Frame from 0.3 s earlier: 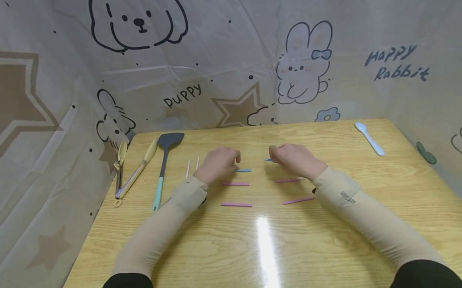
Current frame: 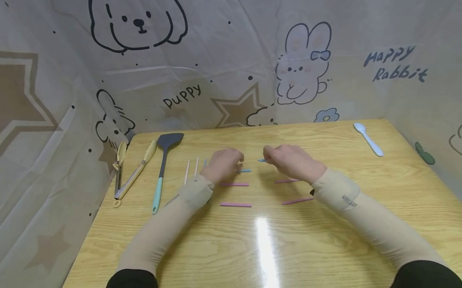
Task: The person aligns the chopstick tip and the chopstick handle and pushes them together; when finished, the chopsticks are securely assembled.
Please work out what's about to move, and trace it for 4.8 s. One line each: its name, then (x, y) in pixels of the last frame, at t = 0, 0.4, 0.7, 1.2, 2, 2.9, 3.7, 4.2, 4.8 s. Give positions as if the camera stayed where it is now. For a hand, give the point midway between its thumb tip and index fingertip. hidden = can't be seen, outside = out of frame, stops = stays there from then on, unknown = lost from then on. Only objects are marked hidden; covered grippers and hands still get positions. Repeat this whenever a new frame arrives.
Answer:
blue chopstick handle: (242, 170) (241, 170) (240, 169) (237, 163) (235, 153) (237, 155) (238, 157) stops
blue chopstick tip: (271, 161) (267, 164) (267, 164) (267, 164) (267, 151) (262, 153) (262, 155) stops
left hand: (240, 166) (242, 168) (239, 167) (234, 164) (238, 154) (241, 155) (243, 157) (241, 157) (241, 161)

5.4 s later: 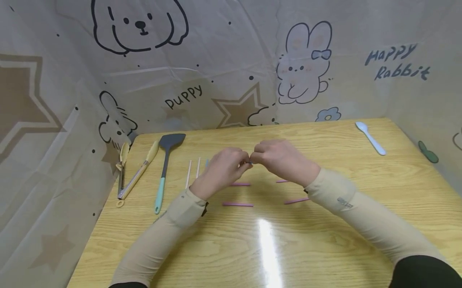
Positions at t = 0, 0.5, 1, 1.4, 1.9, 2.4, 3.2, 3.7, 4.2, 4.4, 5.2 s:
blue chopstick handle: (244, 165) (243, 165) (215, 186) (211, 190) (211, 193) (211, 192) (211, 199) stops
blue chopstick tip: (255, 159) (252, 154) (220, 157) (214, 162) (213, 167) (213, 168) (213, 166) (213, 166) (213, 166) (213, 166) hidden
purple chopstick handle: (238, 185) (238, 185) (238, 185) (238, 185) (238, 185) (238, 185) (238, 185) (238, 185) (240, 184) (240, 183) (238, 163)
purple chopstick tip: (284, 181) (284, 181) (284, 181) (284, 181) (288, 180) (288, 181) (288, 181) (283, 173) (279, 170) (278, 167) (275, 160)
left hand: (249, 166) (242, 166) (218, 168) (210, 174) (212, 178) (212, 178) (213, 176) (234, 176) (240, 183) (240, 182) (241, 164)
right hand: (257, 158) (253, 154) (269, 164) (284, 176) (289, 179) (289, 180) (289, 178) (286, 172) (278, 169) (277, 168) (273, 161)

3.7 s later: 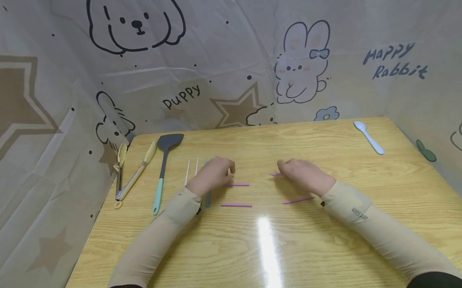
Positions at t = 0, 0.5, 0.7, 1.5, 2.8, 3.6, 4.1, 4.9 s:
purple chopstick handle: (236, 185) (238, 184) (238, 184) (236, 163) stops
purple chopstick tip: (282, 174) (277, 171) (276, 168) (271, 160) (266, 161) (267, 162) (265, 161) (262, 159)
left hand: (233, 176) (238, 183) (238, 182) (239, 164) (242, 163) (243, 164) (242, 163) (240, 161)
right hand: (284, 172) (277, 169) (276, 168) (271, 161) (267, 162) (268, 162) (267, 161) (267, 158)

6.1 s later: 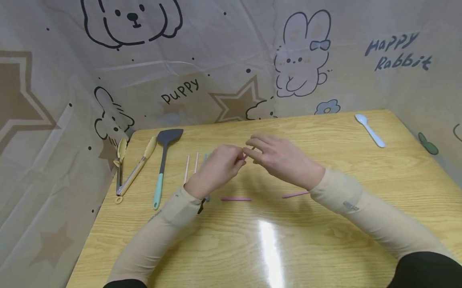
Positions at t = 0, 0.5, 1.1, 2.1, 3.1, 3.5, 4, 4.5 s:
purple chopstick handle: (240, 162) (221, 182) (219, 187) (217, 188) (216, 195) stops
purple chopstick tip: (249, 150) (228, 154) (221, 161) (219, 162) (218, 159) stops
left hand: (242, 163) (224, 165) (218, 170) (219, 171) (229, 172) (238, 180) (241, 199) (244, 197)
right hand: (251, 154) (257, 161) (256, 168) (264, 171) (290, 195) stops

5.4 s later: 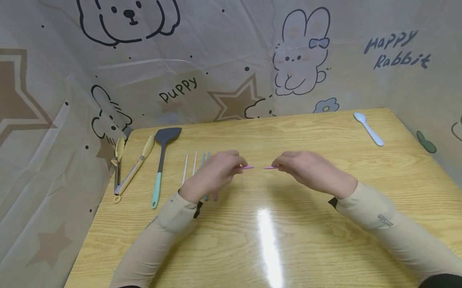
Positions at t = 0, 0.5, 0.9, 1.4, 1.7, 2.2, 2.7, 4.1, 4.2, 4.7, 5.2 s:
purple chopstick handle: (241, 168) (244, 164) (244, 165) (246, 168) (246, 168) (246, 167) (246, 168) (237, 190) (234, 187) (226, 187) (224, 189)
purple chopstick tip: (276, 167) (270, 164) (269, 164) (270, 166) (269, 165) (269, 165) (268, 165) (250, 162) (246, 159) (230, 158) (224, 164)
left hand: (244, 168) (246, 165) (246, 166) (249, 168) (249, 167) (248, 166) (248, 167) (246, 172) (241, 170) (226, 173) (225, 175)
right hand: (275, 168) (271, 166) (270, 166) (270, 167) (270, 166) (270, 165) (271, 165) (258, 158) (258, 161) (260, 164) (261, 165)

